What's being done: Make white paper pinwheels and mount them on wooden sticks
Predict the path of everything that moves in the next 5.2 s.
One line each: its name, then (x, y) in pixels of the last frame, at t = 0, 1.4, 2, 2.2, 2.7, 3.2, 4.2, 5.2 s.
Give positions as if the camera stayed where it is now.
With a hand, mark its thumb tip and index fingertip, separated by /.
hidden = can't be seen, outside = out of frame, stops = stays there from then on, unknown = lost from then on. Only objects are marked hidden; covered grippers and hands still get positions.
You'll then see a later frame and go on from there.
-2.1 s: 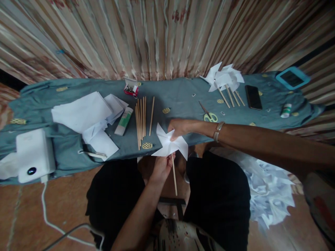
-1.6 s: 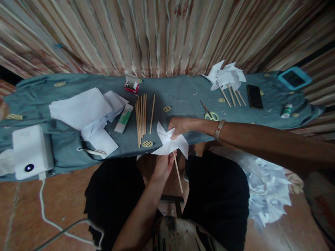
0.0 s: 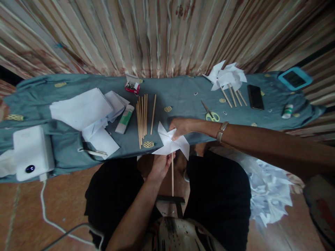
white paper pinwheel on wooden stick: (172, 142) (172, 143) (173, 143) (172, 142) (179, 137) (188, 101) (178, 88) (196, 95)
left hand: (173, 147)/(170, 145) (178, 152)/(176, 153) (179, 153)/(177, 153) (178, 153)/(177, 152) (185, 152)/(182, 151) (194, 118)/(187, 115) (183, 115)/(178, 114) (191, 123)/(187, 120)
right hand: (176, 140)/(174, 138) (175, 140)/(172, 137) (174, 140)/(174, 138) (174, 141)/(177, 139) (192, 115)/(188, 118) (215, 108)/(202, 108) (180, 127)/(178, 131) (209, 109)/(204, 111)

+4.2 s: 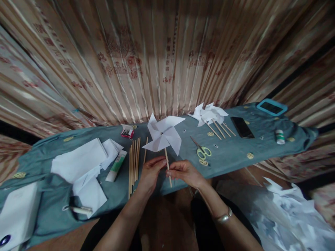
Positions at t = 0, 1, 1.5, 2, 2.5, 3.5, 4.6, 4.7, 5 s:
white paper pinwheel on wooden stick: (163, 136) (179, 140) (174, 139) (177, 141) (169, 138) (176, 141) (173, 139) (172, 139) (176, 140)
left hand: (169, 161)/(166, 158) (179, 166)/(176, 162) (176, 164)/(173, 160) (176, 168)/(173, 163) (171, 163)/(168, 159) (176, 168)/(172, 163) (173, 164)/(170, 160) (173, 164)/(170, 160) (175, 167)/(172, 162)
right hand: (166, 174)/(168, 176) (190, 154)/(189, 153) (192, 159)/(190, 164) (197, 146)/(197, 143) (183, 154)/(183, 154) (196, 146)/(197, 143) (171, 165)/(174, 166) (173, 163)/(174, 166) (202, 143)/(198, 145)

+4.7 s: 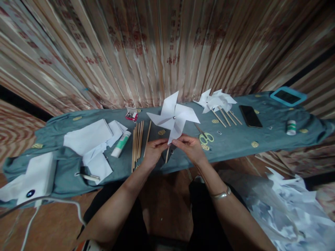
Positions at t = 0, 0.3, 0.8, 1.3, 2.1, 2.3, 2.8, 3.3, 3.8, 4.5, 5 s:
white paper pinwheel on wooden stick: (174, 119) (177, 121) (177, 120) (176, 120) (181, 125) (179, 122) (176, 120) (176, 119) (173, 116) (192, 99) (205, 100)
left hand: (173, 143)/(170, 140) (175, 146)/(172, 142) (174, 145)/(171, 141) (173, 144)/(171, 141) (177, 149)/(175, 146) (176, 147)/(173, 144) (174, 144)/(171, 141) (175, 143)/(172, 140) (174, 142)/(173, 139) (168, 146)/(168, 143) (165, 152)/(167, 150)
right hand: (172, 141)/(174, 145) (204, 124)/(200, 128) (193, 130)/(195, 133) (178, 140)/(182, 142) (200, 128)/(200, 128) (198, 130)/(198, 131) (188, 135)/(189, 137) (177, 140)/(180, 145) (169, 149)/(172, 153) (192, 129)/(192, 132) (214, 117)/(217, 115)

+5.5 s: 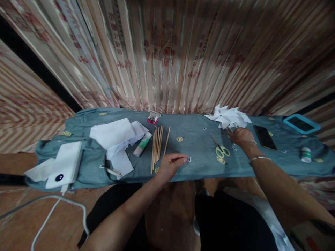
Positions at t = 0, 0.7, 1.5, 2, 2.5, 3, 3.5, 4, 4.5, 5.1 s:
white square paper sheet: (113, 132) (113, 132) (115, 132) (113, 132) (132, 131) (156, 129) (196, 156) (192, 157) (189, 154) (187, 154)
left hand: (188, 160)/(188, 158) (142, 140)/(142, 135) (121, 145)/(119, 137) (119, 141)/(116, 138) unknown
right hand: (227, 129)/(229, 131) (178, 146)/(180, 138) (178, 146)/(180, 139) (179, 146)/(181, 139) (178, 146)/(180, 139) (181, 146)/(182, 137) (209, 163)/(213, 145) (200, 154)/(199, 155) (196, 151)/(194, 152) (195, 151)/(194, 152)

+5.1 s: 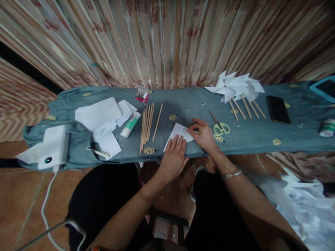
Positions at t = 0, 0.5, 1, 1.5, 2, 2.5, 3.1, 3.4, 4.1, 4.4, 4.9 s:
white square paper sheet: (179, 134) (179, 133) (184, 133) (182, 136) (182, 136) (184, 135) (191, 130) (193, 129) (183, 143) (181, 139) (176, 141)
left hand: (187, 157)/(186, 141) (186, 158)/(185, 141) (181, 158)/(183, 142) (168, 169)/(173, 152) (170, 164)/(172, 148) (166, 146)/(172, 131) (180, 141)/(184, 127) (193, 147)/(200, 139) (175, 155)/(179, 154) (171, 154)/(173, 153) (166, 152)/(168, 151)
right hand: (188, 129)/(188, 131) (188, 129)/(188, 129) (201, 131)/(206, 122) (202, 131)/(199, 126) (190, 139)/(194, 128) (193, 141)/(194, 133) (204, 135)/(205, 145) (207, 135)/(202, 139) (202, 153)/(192, 143) (196, 149)/(190, 150) (188, 142)/(187, 145)

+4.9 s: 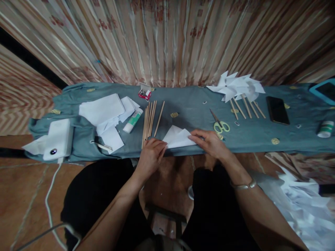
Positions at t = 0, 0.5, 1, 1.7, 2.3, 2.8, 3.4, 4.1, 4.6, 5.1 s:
white square paper sheet: (177, 137) (176, 136) (173, 134) (172, 135) (172, 135) (173, 133) (175, 136) (176, 134) (192, 124) (197, 123)
left hand: (167, 147)/(169, 146) (165, 145)/(167, 148) (163, 144)/(164, 136) (178, 154)/(178, 139) (177, 154)/(177, 139) (174, 153)/(177, 140) (160, 161)/(164, 145) (164, 160)/(162, 143) (163, 124)/(169, 124) (179, 120)/(183, 120)
right hand: (188, 137)/(188, 141) (189, 138)/(188, 140) (185, 132)/(185, 134) (184, 132)/(183, 132) (183, 132)/(183, 133) (180, 137)/(182, 125) (199, 132)/(199, 125) (192, 134)/(193, 134) (207, 134)/(208, 132) (213, 130)/(211, 128)

